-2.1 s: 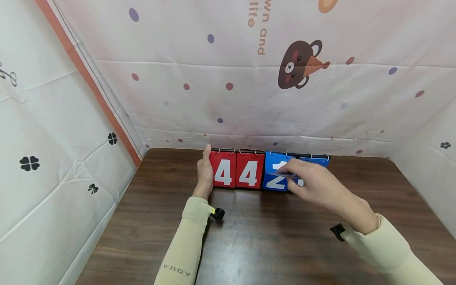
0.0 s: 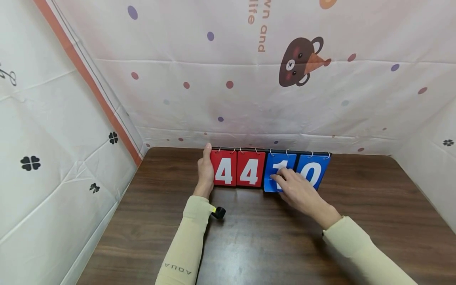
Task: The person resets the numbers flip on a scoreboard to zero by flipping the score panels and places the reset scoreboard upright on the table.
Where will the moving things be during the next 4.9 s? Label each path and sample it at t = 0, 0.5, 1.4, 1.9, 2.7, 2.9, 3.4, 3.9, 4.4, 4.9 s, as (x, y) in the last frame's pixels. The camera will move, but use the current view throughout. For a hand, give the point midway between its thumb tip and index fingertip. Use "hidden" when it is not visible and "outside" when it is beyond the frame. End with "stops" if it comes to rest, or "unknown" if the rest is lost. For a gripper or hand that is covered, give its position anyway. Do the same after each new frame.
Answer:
right hand: (277, 188) (277, 187) (273, 140) (274, 135) (276, 148) (279, 148) unknown

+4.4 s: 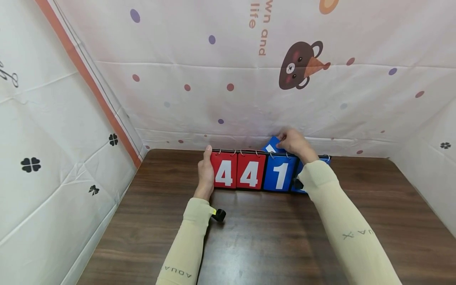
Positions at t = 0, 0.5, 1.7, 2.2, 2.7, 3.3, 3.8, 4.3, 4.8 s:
blue number 0 flip card: (274, 146) (274, 141) (290, 134) (288, 149) (282, 163) (281, 173) stops
right hand: (280, 143) (283, 135) (302, 120) (295, 144) (289, 172) (281, 192) stops

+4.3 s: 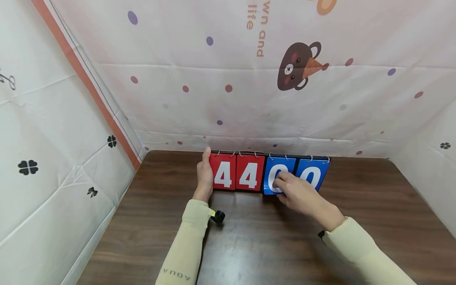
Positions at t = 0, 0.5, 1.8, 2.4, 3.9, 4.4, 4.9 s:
right hand: (277, 196) (277, 195) (249, 150) (251, 149) unknown

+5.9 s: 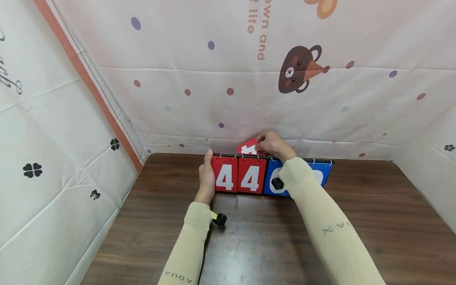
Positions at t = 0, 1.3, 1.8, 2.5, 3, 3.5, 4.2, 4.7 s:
red number 3 flip card: (249, 147) (251, 134) (253, 144) (249, 173) (249, 177) stops
right hand: (257, 146) (263, 120) (265, 139) (252, 191) (253, 197) (253, 198) (247, 193) (245, 150)

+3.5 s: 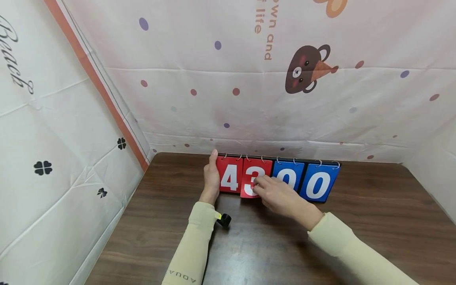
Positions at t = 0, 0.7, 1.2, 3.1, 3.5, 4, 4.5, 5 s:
right hand: (258, 199) (252, 194) (250, 151) (261, 157) (261, 155) (261, 150) (261, 148) (263, 138)

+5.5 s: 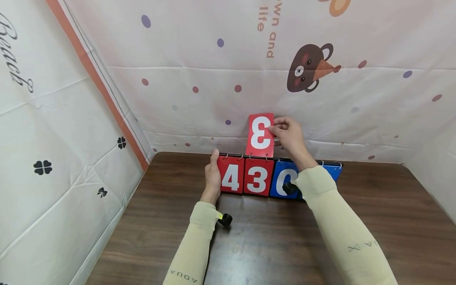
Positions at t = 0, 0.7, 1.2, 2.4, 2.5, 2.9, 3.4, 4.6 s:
red number 2 flip card: (261, 135) (264, 133) (262, 156) (258, 177) stops
right hand: (273, 125) (276, 121) (268, 157) (262, 197) (261, 197) (261, 197) (261, 200) (260, 140)

